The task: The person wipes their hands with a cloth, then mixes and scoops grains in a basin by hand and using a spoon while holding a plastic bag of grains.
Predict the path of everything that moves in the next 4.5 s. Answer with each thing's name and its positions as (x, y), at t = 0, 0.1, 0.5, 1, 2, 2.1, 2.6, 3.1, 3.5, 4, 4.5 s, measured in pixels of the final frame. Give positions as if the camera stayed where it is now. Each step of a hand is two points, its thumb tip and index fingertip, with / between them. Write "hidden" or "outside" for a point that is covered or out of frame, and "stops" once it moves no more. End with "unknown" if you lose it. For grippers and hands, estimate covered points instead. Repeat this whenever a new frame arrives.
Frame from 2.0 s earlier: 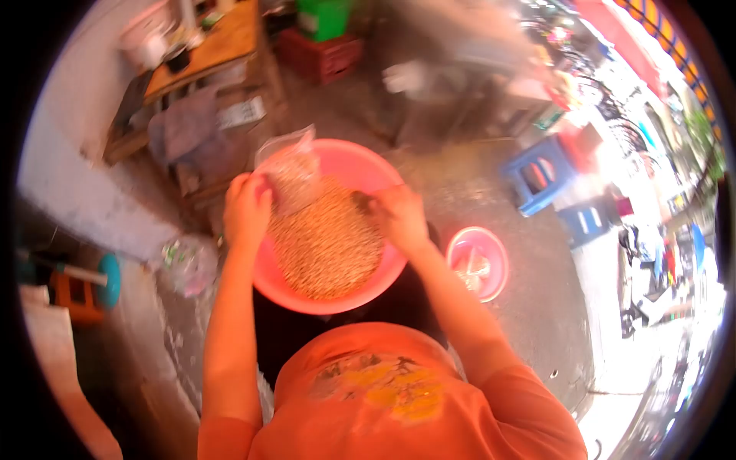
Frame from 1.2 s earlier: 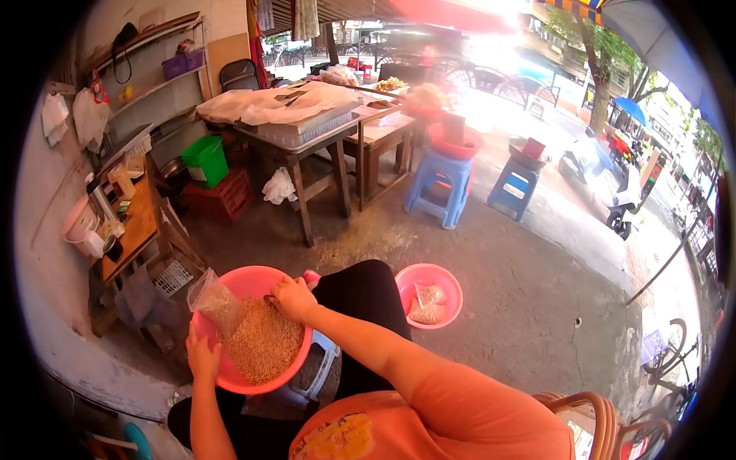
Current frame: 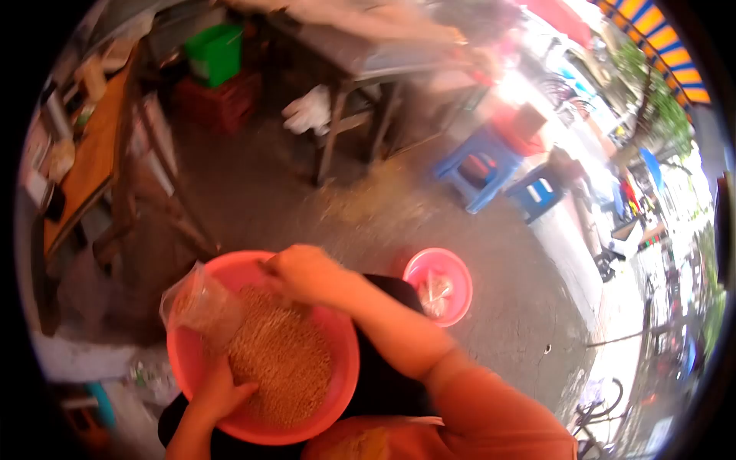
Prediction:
metal spoon: (274, 276) (294, 282) (277, 313) (275, 308) (270, 286) (272, 282) (275, 302) (273, 295) (279, 295) (277, 307) (287, 327)
left hand: (257, 387)/(230, 346) (258, 391)/(232, 351) (280, 398)/(238, 363) (258, 385)/(240, 350) (237, 378)/(237, 358) (214, 377)/(214, 355) (219, 377)/(206, 348) (234, 372)/(224, 348) (242, 368)/(234, 342) (246, 370)/(241, 352) (252, 389)/(243, 368)
right hand: (266, 280)/(273, 272) (282, 277)/(288, 272) (269, 322)/(281, 320) (266, 299)/(270, 308) (262, 268)/(265, 283) (264, 269)/(265, 276) (261, 308)/(263, 310) (265, 284)/(269, 292) (264, 293)/(274, 298) (266, 311)/(268, 307) (279, 328)/(265, 312)

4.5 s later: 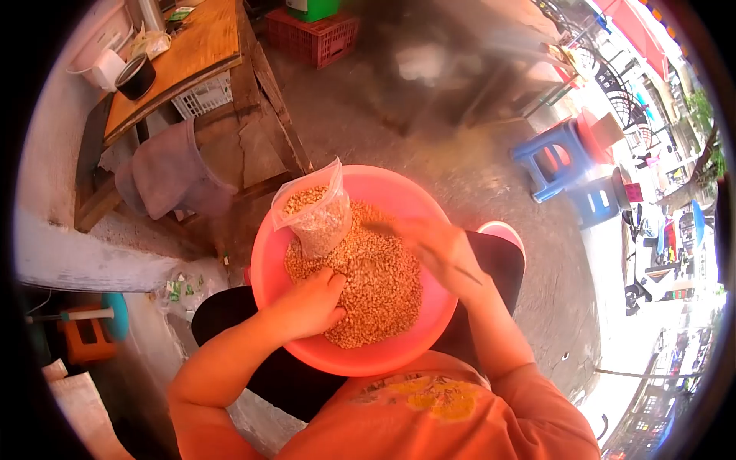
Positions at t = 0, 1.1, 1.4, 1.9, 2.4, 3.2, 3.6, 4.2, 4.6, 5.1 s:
metal spoon: (420, 245) (393, 225) (394, 217) (400, 235) (424, 250) (420, 269) (423, 244) (427, 248) (404, 290) (417, 260)
left hand: (340, 311)/(336, 287) (325, 332)/(324, 285) (339, 317)/(331, 274) (359, 302)/(357, 257) (356, 305)/(346, 250) (344, 308)/(343, 255) (342, 303)/(340, 256) (339, 302)/(336, 252) (333, 300)/(328, 270) (349, 289)/(348, 261)
right hand: (408, 246)/(401, 226) (390, 233)/(387, 219) (385, 225)/(392, 232) (391, 236)/(385, 249) (423, 245)/(422, 238) (410, 268)/(417, 273) (408, 236)/(406, 245) (412, 240)/(408, 246) (383, 304)/(399, 302) (402, 252)/(407, 269)

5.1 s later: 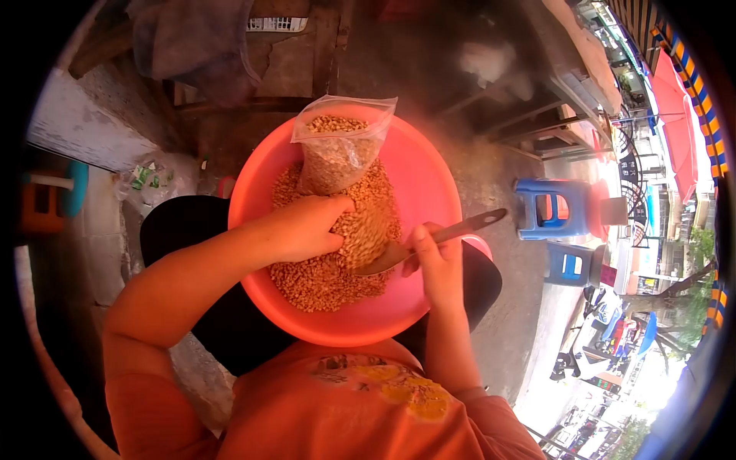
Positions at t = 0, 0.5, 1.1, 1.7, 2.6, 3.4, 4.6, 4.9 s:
metal spoon: (425, 242) (404, 282) (394, 301) (399, 264) (395, 286) (399, 277) (382, 320) (382, 320)
left hand: (338, 243)/(347, 212) (316, 211)/(320, 195) (295, 166)/(295, 155) (290, 166)/(291, 155) (294, 160)/(293, 163) (297, 177)/(294, 179) (298, 181)/(298, 179) (298, 184)/(299, 179)
right hand: (415, 227)/(408, 246) (386, 295)/(395, 288) (363, 315)/(368, 310) (367, 267)/(374, 267) (354, 296)/(355, 296) (356, 288)/(361, 283) (454, 307)/(461, 308) (410, 310)/(424, 315)

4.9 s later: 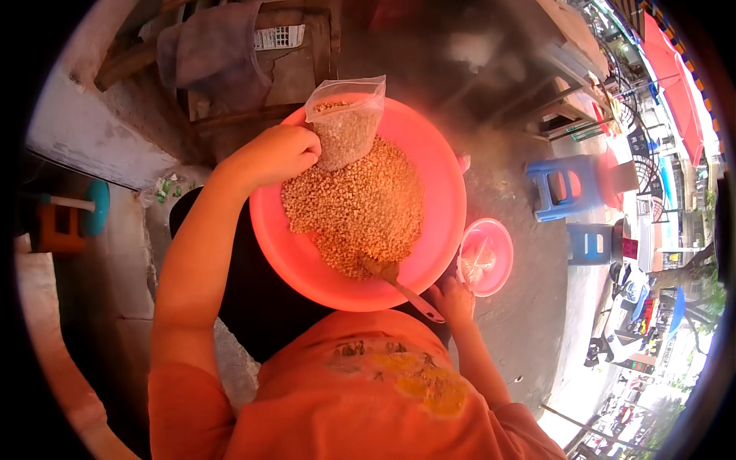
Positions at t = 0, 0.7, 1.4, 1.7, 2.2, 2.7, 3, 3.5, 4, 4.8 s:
metal spoon: (400, 287) (400, 287) (429, 252) (470, 194) (413, 239) (413, 212) (454, 178) (436, 221) (410, 214) (442, 176)
left hand: (310, 160)/(311, 158) (304, 179)/(305, 174) (338, 233)/(350, 208) (307, 182)/(308, 164) (314, 191)/(313, 177) (311, 200)/(309, 191) stops
right hand: (432, 287)/(446, 291) (447, 300)/(459, 283) (418, 242)/(423, 243) (470, 187)/(467, 178) (416, 242)/(412, 223) (417, 214)/(412, 193) (450, 187)/(452, 169) (442, 215)/(437, 206) (417, 210)/(412, 192) (437, 183)/(438, 165)

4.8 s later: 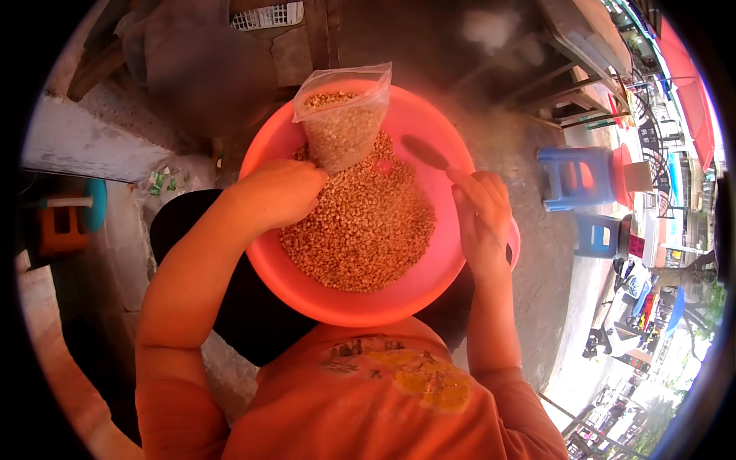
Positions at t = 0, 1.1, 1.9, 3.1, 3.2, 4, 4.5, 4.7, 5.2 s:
metal spoon: (454, 178) (441, 248) (450, 227) (451, 178) (433, 204) (406, 213) (456, 208) (446, 228) (454, 237)
left hand: (308, 201)/(308, 190) (307, 203)/(310, 192) (306, 201)/(309, 190) (296, 198)/(305, 195) (296, 199)/(305, 196) (307, 203)/(319, 187) (298, 186)/(310, 178) (289, 191)/(296, 187) (293, 209)/(297, 191)
right hand: (449, 192)/(451, 174) (446, 239)/(437, 239) (462, 224)/(446, 221) (451, 183)/(446, 179) (432, 201)/(426, 197) (406, 221)/(404, 210) (459, 206)/(454, 200) (450, 220)/(441, 217) (454, 233)/(453, 230)

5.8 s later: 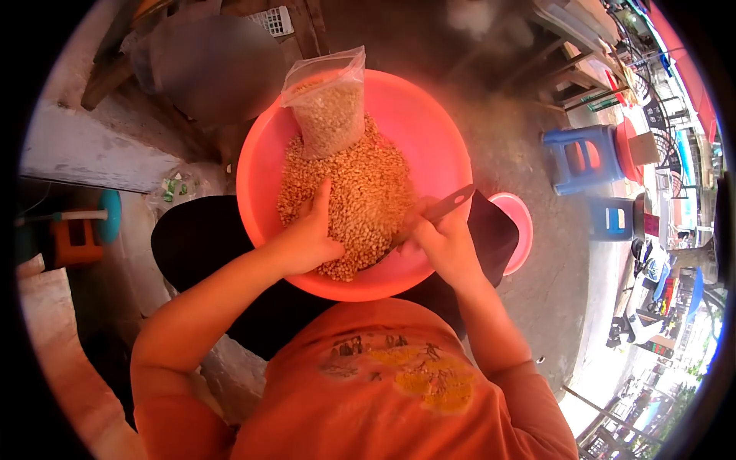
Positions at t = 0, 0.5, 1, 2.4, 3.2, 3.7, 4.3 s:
metal spoon: (420, 222) (469, 191) (450, 205) (339, 233) (303, 235) (392, 218) (382, 226)
left hand: (338, 247)/(322, 178) (341, 220)/(333, 169) (289, 166)/(290, 147) (254, 146)/(261, 134) (247, 152)/(250, 142) (254, 152)/(261, 142) (257, 153)/(263, 144)
right hand: (410, 217)/(410, 227) (472, 182)/(465, 182) (432, 201)/(441, 207) (328, 247)/(324, 219) (319, 254)/(302, 241) (394, 234)/(385, 216) (388, 256)/(372, 228)

